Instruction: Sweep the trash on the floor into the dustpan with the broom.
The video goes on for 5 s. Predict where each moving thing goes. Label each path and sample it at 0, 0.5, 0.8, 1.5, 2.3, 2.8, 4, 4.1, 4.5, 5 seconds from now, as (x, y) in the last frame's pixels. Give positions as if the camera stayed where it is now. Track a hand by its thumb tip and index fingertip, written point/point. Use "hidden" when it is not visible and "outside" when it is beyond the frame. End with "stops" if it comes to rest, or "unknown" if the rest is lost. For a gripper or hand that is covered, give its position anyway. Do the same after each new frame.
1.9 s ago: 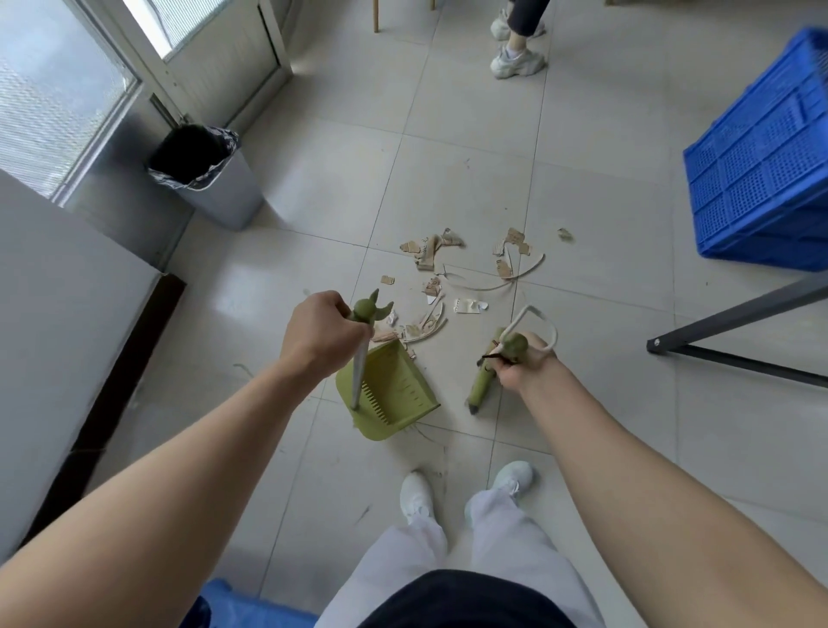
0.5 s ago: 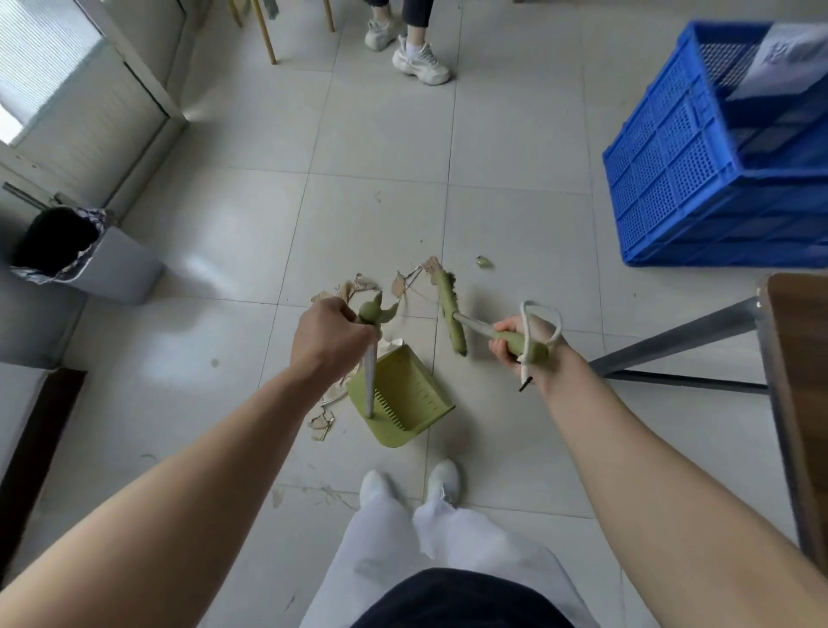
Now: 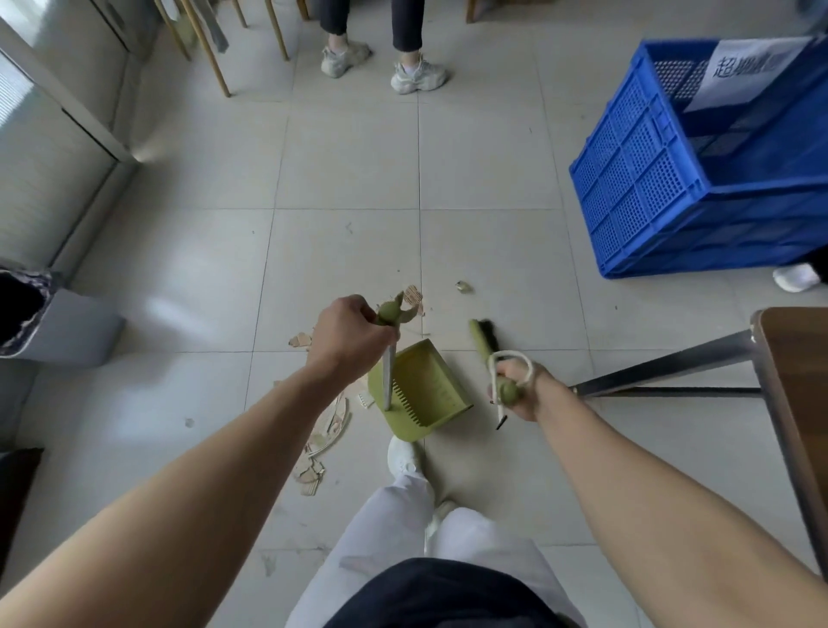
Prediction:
green long-handled dustpan: (420, 391) (393, 330) (401, 324) (438, 358) (420, 322) (378, 266) (371, 219) (371, 233) (376, 319) (382, 424)
green broom with white loop: (492, 356) (484, 272) (470, 274) (474, 274) (462, 236) (392, 239) (361, 178) (365, 175) (364, 284) (376, 311)
pile of cardboard and paper scraps: (330, 421) (330, 421) (330, 421) (330, 421) (330, 421) (330, 421) (330, 421) (330, 421) (316, 327) (310, 384)
left hand: (395, 330)/(377, 330) (379, 287)/(364, 287) (370, 291)/(356, 295) (370, 333)/(358, 343) (365, 294)/(349, 301) (324, 239)/(309, 242) (311, 219)/(299, 226) (311, 236)/(299, 242) (317, 327)/(304, 339) (316, 434)/(303, 453)
right hand: (494, 378)/(492, 373) (491, 308)/(488, 301) (477, 286)/(470, 280) (487, 291)/(481, 287) (477, 255)/(469, 254) (410, 252)/(402, 252) (394, 186)/(391, 183) (390, 191)/(386, 187) (393, 288)/(385, 289) (396, 327)/(386, 325)

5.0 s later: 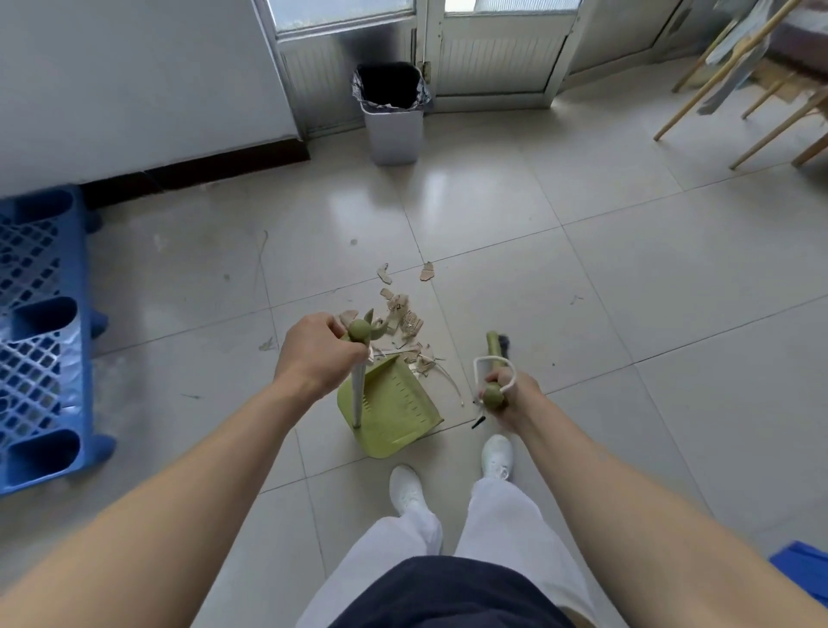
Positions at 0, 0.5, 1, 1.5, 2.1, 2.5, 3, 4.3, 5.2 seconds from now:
green long-handled dustpan: (389, 408) (322, 424) (309, 411) (376, 341) (422, 254) (410, 265) (384, 288) (278, 440) (149, 441)
green broom with white loop: (494, 363) (425, 358) (381, 350) (424, 294) (448, 199) (420, 224) (411, 251) (379, 364) (273, 404)
pile of cardboard and paper scraps: (404, 330) (404, 330) (363, 337) (392, 297) (392, 297) (387, 289) (376, 298) (311, 357) (204, 376)
left hand: (364, 352)/(345, 348) (303, 366)/(282, 363) (283, 363)/(261, 363) (331, 301)/(311, 301) (377, 235)/(363, 234) (360, 243)/(340, 242) (332, 269)/(314, 272) (219, 403)/(185, 413) (88, 382)/(64, 384)
right hand: (487, 387)/(485, 377) (422, 378)/(423, 373) (387, 367)/(385, 358) (439, 305)/(429, 295) (458, 213)/(448, 203) (442, 243)/(441, 238) (435, 272)/(437, 265) (382, 380)/(376, 356) (302, 403)/(294, 402)

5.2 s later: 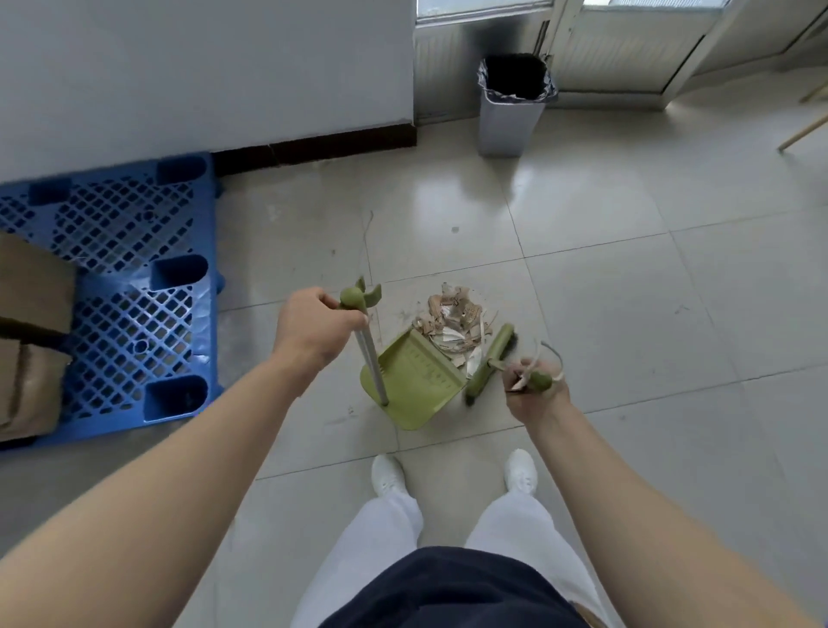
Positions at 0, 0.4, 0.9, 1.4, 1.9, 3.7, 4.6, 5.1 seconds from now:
green long-handled dustpan: (411, 379) (329, 348) (314, 365) (343, 334) (354, 286) (280, 269) (305, 261) (304, 263)
green broom with white loop: (495, 364) (489, 387) (445, 339) (457, 328) (500, 254) (429, 281) (401, 286) (431, 299)
pile of cardboard and paper scraps: (454, 328) (409, 313) (428, 314) (442, 315) (442, 315) (442, 315) (399, 298) (352, 267)
left hand: (367, 318)/(343, 317) (311, 300)/(294, 299) (293, 298)/(275, 297) (312, 278)/(293, 278) (322, 240)/(303, 239) (257, 242)/(237, 237) (285, 228)/(266, 221) (288, 233)/(273, 227)
right hand: (519, 367)/(527, 363) (495, 385)/(502, 370) (476, 343)/(474, 338) (483, 324)/(482, 309) (492, 277)/(493, 264) (418, 314)/(414, 312) (414, 342)/(406, 336) (423, 361)/(420, 357)

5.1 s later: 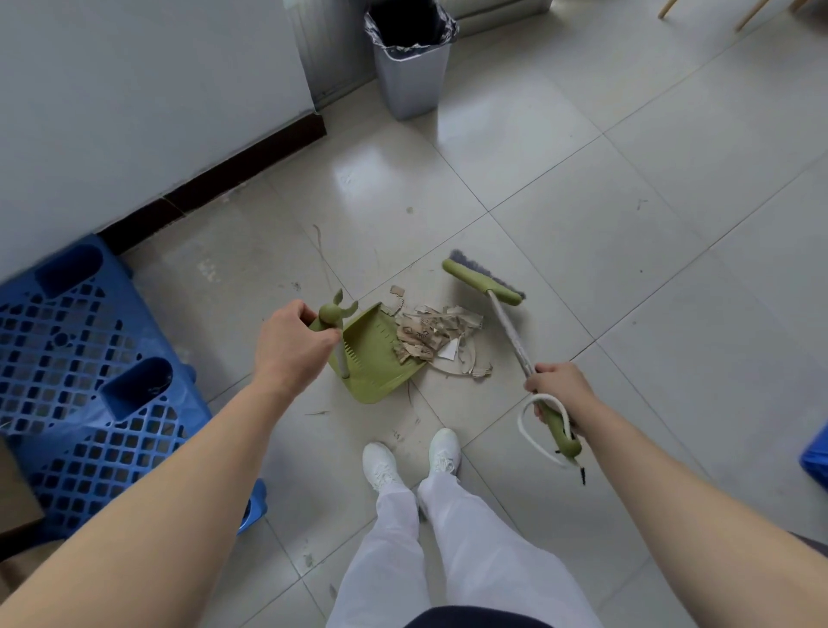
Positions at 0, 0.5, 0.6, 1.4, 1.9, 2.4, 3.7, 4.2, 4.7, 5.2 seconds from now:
green long-handled dustpan: (373, 355) (378, 359) (379, 361) (358, 380) (369, 382) (366, 400) (346, 428) (341, 441) (339, 455) (262, 531)
green broom with white loop: (505, 321) (447, 350) (434, 351) (432, 351) (461, 354) (447, 370) (436, 344) (419, 401) (422, 420) (420, 464)
pile of cardboard and paper scraps: (431, 335) (405, 340) (389, 352) (372, 366) (382, 370) (375, 390) (352, 418) (348, 431) (341, 450) (264, 530)
left hand: (336, 328)/(318, 332) (343, 327)/(325, 330) (344, 326)/(327, 329) (312, 349)/(292, 355) (323, 363)/(305, 370) (309, 383)/(290, 394) (278, 430)/(260, 442) (269, 442)/(251, 450) (266, 456)/(249, 463) (203, 506)/(175, 523)
right hand: (534, 392)/(525, 387) (475, 383)/(468, 390) (467, 392)/(469, 397) (475, 391)/(470, 383) (465, 403)/(467, 402) (494, 418)/(494, 421) (459, 369)/(456, 367) (491, 442)/(487, 446) (477, 449)/(471, 445) (448, 511)/(451, 516)

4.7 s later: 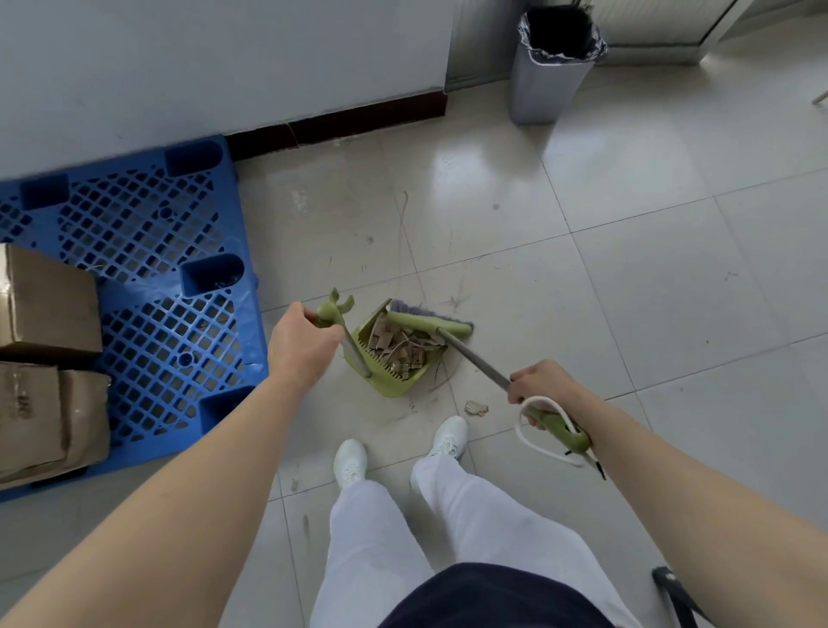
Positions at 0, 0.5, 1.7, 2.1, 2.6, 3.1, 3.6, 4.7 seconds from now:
green long-handled dustpan: (396, 351) (317, 381) (321, 375) (330, 372) (343, 370) (347, 381) (328, 416) (296, 434)
green broom with white loop: (472, 357) (461, 390) (441, 356) (383, 395) (406, 357) (420, 375) (429, 410) (387, 437)
pile of cardboard and paper scraps: (402, 344) (327, 375) (331, 368) (337, 367) (351, 364) (352, 376) (334, 410) (301, 431)
left hand: (337, 325)/(322, 325) (278, 341)/(255, 342) (275, 346)/(258, 345) (289, 340)/(274, 340) (290, 351)/(277, 347) (294, 357)/(276, 356) (272, 392)/(251, 391) (249, 410)/(234, 404)
right hand: (515, 400)/(510, 395) (471, 441)/(474, 443) (435, 386)/(432, 379) (416, 451)/(413, 452) (407, 397)/(404, 393) (448, 431)/(444, 435) (449, 458)/(455, 453) (375, 479)/(378, 465)

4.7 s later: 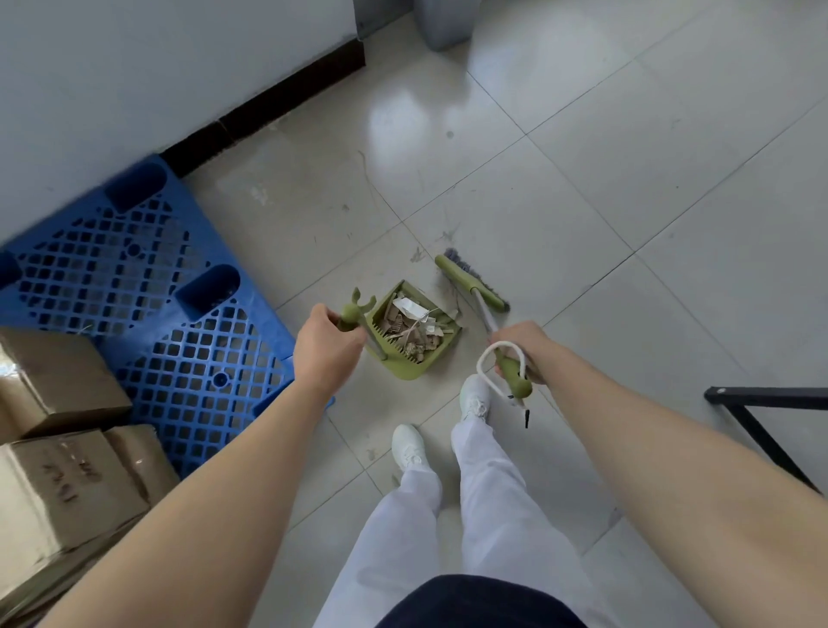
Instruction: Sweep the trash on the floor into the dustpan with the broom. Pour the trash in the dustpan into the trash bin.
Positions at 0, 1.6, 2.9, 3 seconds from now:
green long-handled dustpan: (410, 331) (393, 331) outside outside
green broom with white loop: (485, 311) (440, 325) outside outside
pile of cardboard and paper scraps: (414, 326) (396, 324) outside outside
left hand: (359, 326)/(343, 327) (343, 323)/(325, 327) outside outside
right hand: (492, 348)/(485, 341) (455, 359)/(461, 359) outside outside

